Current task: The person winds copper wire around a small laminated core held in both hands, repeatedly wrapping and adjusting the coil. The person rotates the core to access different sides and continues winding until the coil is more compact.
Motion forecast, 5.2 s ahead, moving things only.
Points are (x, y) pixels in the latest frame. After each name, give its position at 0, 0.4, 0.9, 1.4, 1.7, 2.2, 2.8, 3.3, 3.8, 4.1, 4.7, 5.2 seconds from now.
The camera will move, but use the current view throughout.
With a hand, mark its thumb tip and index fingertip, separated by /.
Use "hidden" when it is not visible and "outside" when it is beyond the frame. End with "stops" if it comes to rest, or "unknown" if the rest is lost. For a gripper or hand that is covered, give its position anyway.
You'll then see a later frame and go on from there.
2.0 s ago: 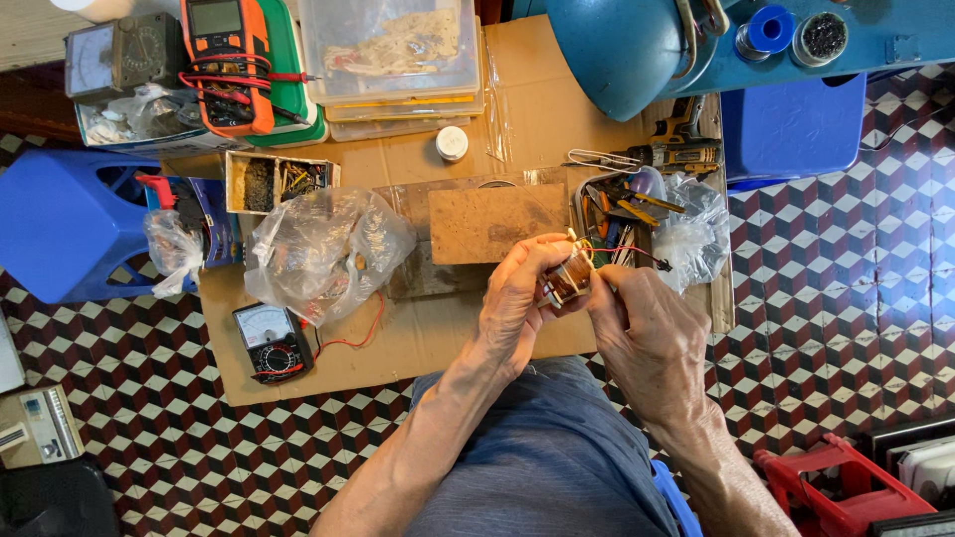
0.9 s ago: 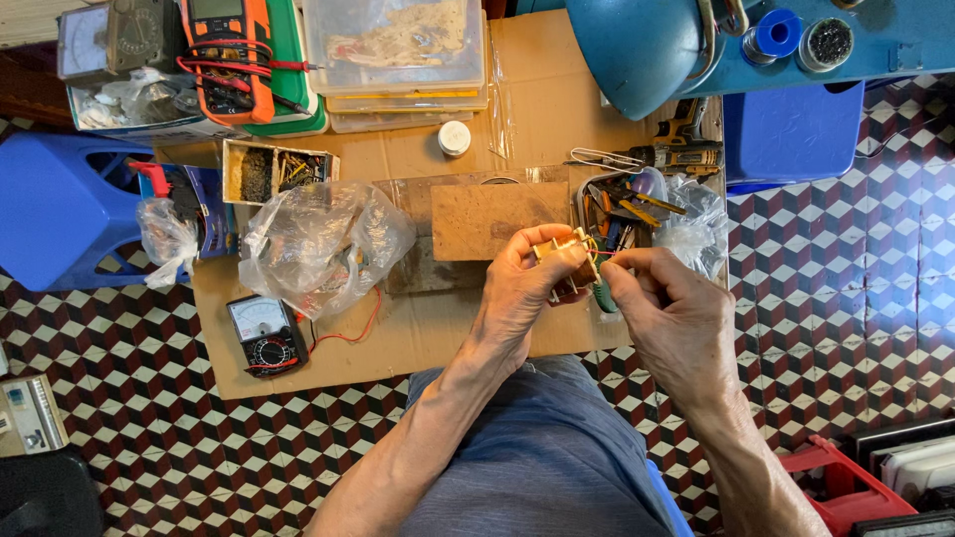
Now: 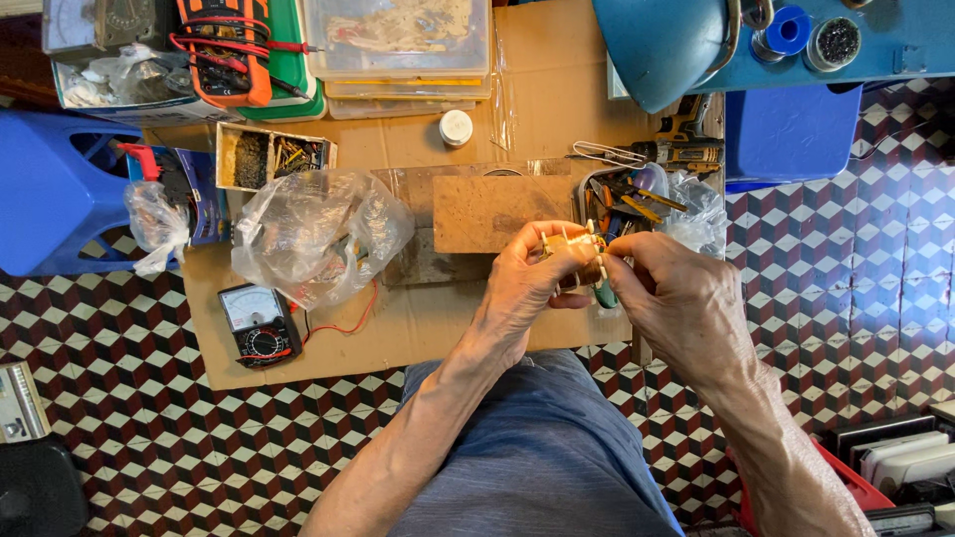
small transformer coil with lead wires: (575, 261) (583, 264) (584, 265) (580, 261) (578, 259) (575, 258) (575, 261) (580, 261) (583, 262) (584, 261) (593, 263) (596, 266)
left hand: (585, 248)/(582, 234) (581, 250)/(589, 238) (577, 250)/(594, 240) (585, 258)/(593, 237) (595, 271)/(589, 235) (595, 270)/(582, 234) (603, 278)/(581, 235) (610, 274)/(579, 233) (614, 269)/(579, 229) (615, 267)/(578, 227) (601, 275)/(591, 241) (589, 267)/(590, 244)
right hand: (611, 262)/(614, 251) (621, 266)/(620, 257) (619, 273)/(617, 257) (620, 279)/(616, 265) (620, 280)/(614, 265) (618, 271)/(625, 262) (625, 274)/(630, 267) (634, 267)/(630, 264) (638, 272)/(631, 262) (632, 282)/(626, 258) (637, 314)/(624, 259) (642, 305)/(624, 261)

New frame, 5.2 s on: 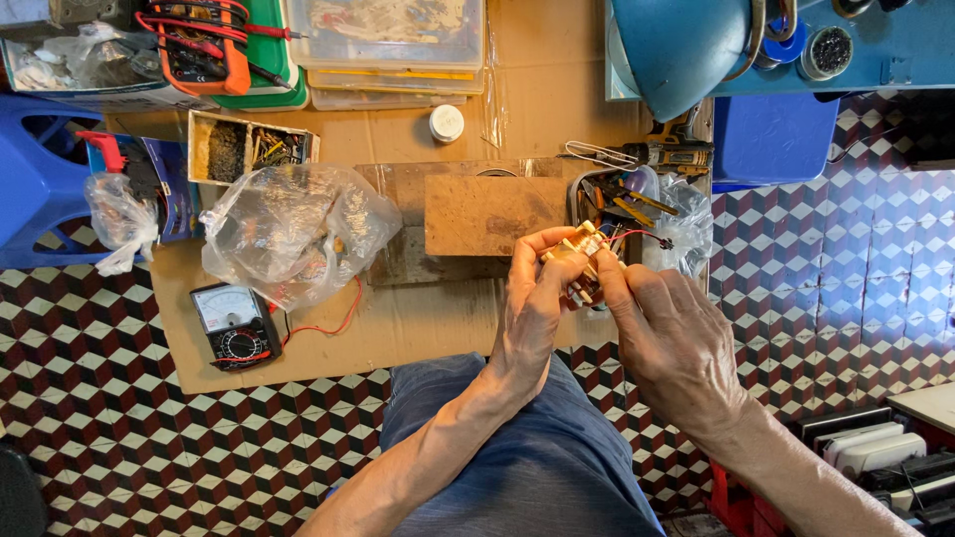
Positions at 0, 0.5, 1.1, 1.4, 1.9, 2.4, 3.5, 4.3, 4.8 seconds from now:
small transformer coil with lead wires: (577, 260) (581, 267) (565, 254) (548, 244) (540, 233) (529, 231) (521, 262) (528, 272) (530, 275)
left hand: (571, 260)/(571, 237) (581, 261)/(573, 236) (556, 254)/(568, 207) (541, 244)/(546, 208) (536, 233)/(538, 197) (539, 245)/(525, 208) (537, 281)/(529, 234) (546, 293)/(541, 245) (545, 278)/(543, 242)
right hand: (622, 299)/(606, 254) (620, 310)/(602, 263) (616, 307)/(576, 263) (596, 288)/(557, 252) (590, 277)/(548, 244) (576, 276)/(562, 242) (563, 283)/(560, 271) (567, 287)/(565, 279) (571, 278)/(567, 276)

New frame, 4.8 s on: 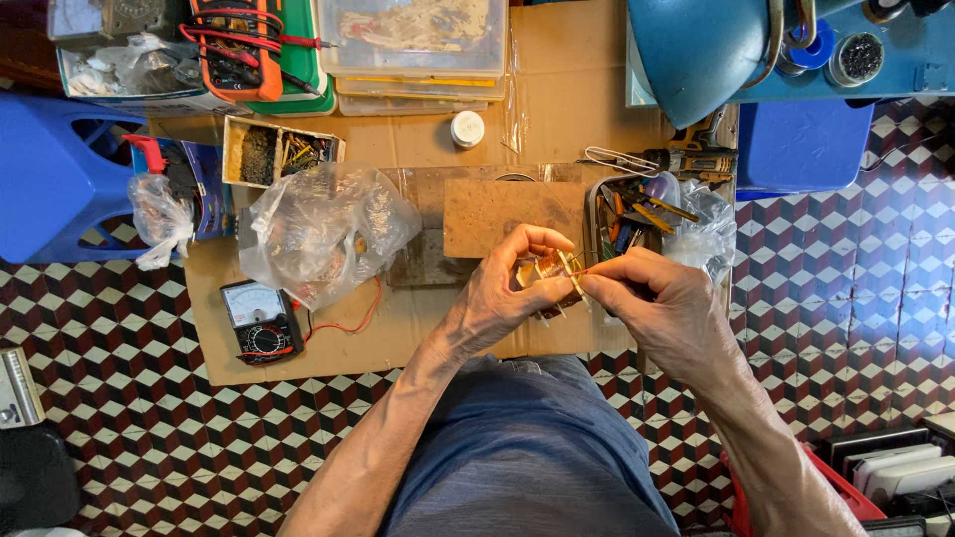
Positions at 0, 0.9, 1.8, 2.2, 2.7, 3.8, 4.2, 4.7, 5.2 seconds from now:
small transformer coil with lead wires: (551, 280) (552, 278) (537, 285) (531, 289) (533, 265) (525, 228) (517, 229) (521, 236) (522, 236)
left hand: (566, 285)/(564, 248) (570, 281)/(580, 250) (530, 264)/(560, 257) (517, 263)/(555, 260) (540, 267)/(547, 242) (542, 231)/(536, 205) (535, 234)/(527, 209) (539, 242)/(532, 217) (538, 241)/(531, 216)
right hand: (592, 284)/(588, 283) (596, 276)/(604, 273) (573, 276)/(580, 269) (564, 276)/(573, 271) (573, 263)/(583, 257) (566, 226)/(567, 221) (560, 235)/(556, 224) (559, 234)/(556, 225) (557, 238)/(550, 232)

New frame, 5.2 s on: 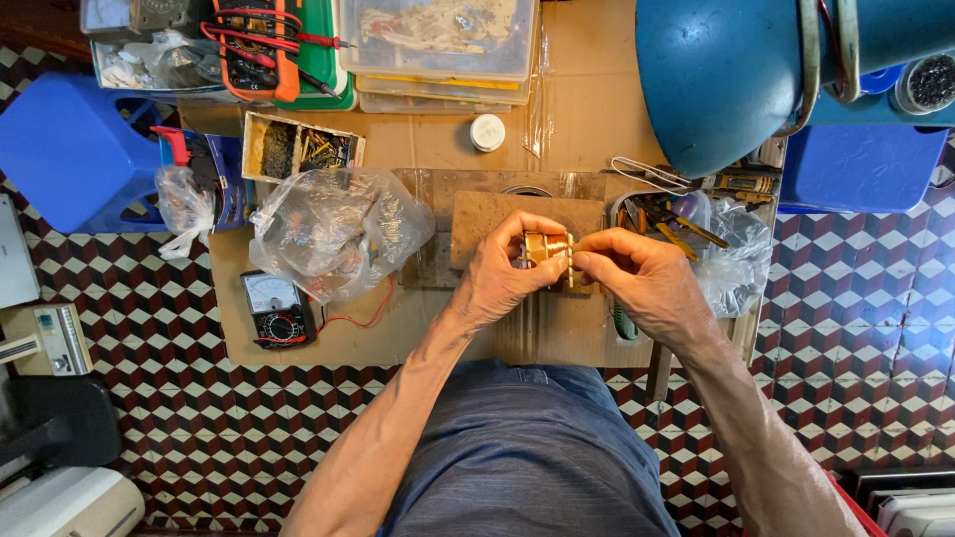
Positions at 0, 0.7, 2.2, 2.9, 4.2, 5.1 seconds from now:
left hand: (564, 263)/(559, 234) (560, 261)/(559, 234) (531, 245)/(538, 218) (528, 256)/(541, 228) (580, 287)/(573, 242) (569, 283)/(567, 244)
right hand: (584, 261)/(578, 253) (578, 260)/(572, 260) (574, 277)/(573, 263) (578, 279)/(577, 268) (606, 261)/(614, 259) (610, 263)/(615, 260)

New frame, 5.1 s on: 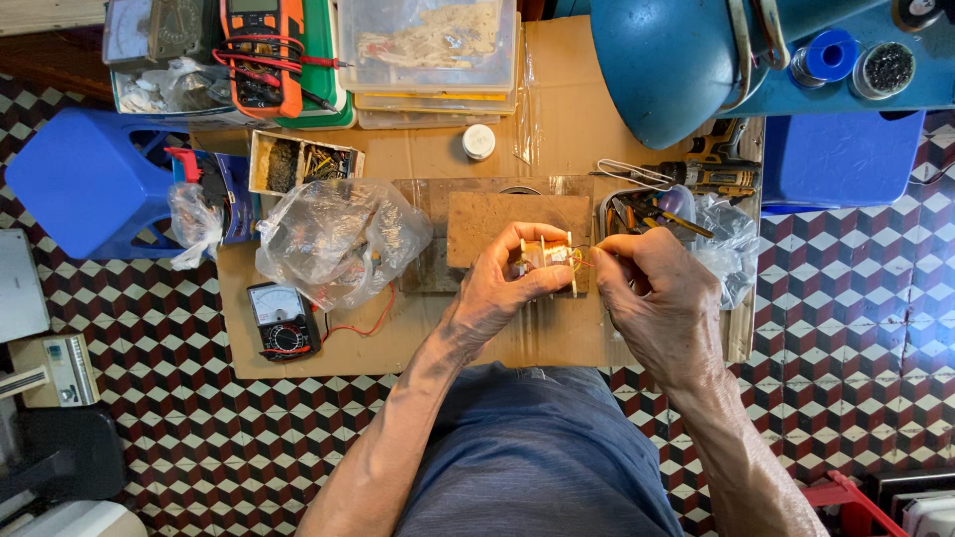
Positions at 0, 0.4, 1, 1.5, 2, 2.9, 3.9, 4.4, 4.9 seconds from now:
small transformer coil with lead wires: (548, 263) (551, 262) (558, 266) (561, 265) (557, 258) (551, 238) (543, 213) (553, 216) (559, 216)
left hand: (565, 275)/(562, 240) (569, 278)/(563, 240) (576, 281)/(569, 244) (568, 273)/(572, 242) (560, 261)/(563, 233) (551, 232)/(547, 204) (540, 223)/(513, 180) (558, 242)/(529, 186) (568, 250)/(533, 191)
right hand: (603, 254)/(608, 251) (599, 252)/(605, 249) (601, 257)/(603, 247) (598, 261)/(602, 251) (585, 270)/(583, 248) (576, 274)/(571, 242) (559, 256)/(584, 204) (581, 247)/(597, 218) (590, 247)/(591, 235)

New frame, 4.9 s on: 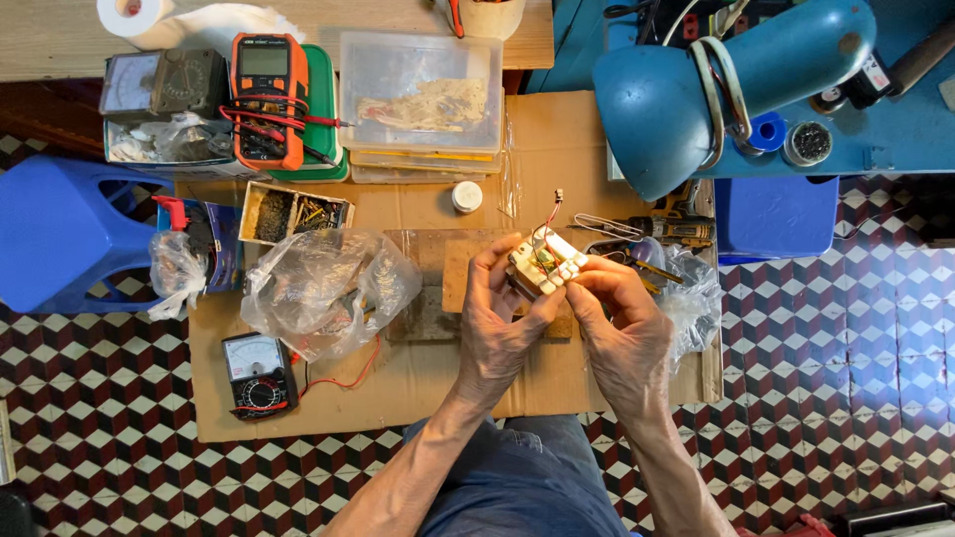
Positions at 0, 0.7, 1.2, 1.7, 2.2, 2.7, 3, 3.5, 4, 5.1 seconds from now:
small transformer coil with lead wires: (545, 264) (527, 279) (515, 278) (538, 284) (538, 298) (534, 300) (534, 302) (540, 282) (532, 275) (538, 299)
left hand: (555, 295)/(520, 242) (544, 305)/(505, 243) (533, 298)/(505, 254) (540, 304)/(521, 260) (519, 294)/(515, 273) (514, 295)/(515, 275) (515, 297)/(515, 275) (558, 300)/(531, 256) (558, 298)/(525, 245) (560, 321)/(532, 270)
right hand: (573, 292)/(574, 281) (565, 292)/(557, 286) (552, 306)/(560, 268) (536, 318)/(555, 254) (546, 326)/(549, 262) (544, 330)/(545, 264) (545, 333)/(547, 269) (537, 315)/(560, 263) (575, 312)/(579, 282) (575, 303)/(575, 296)

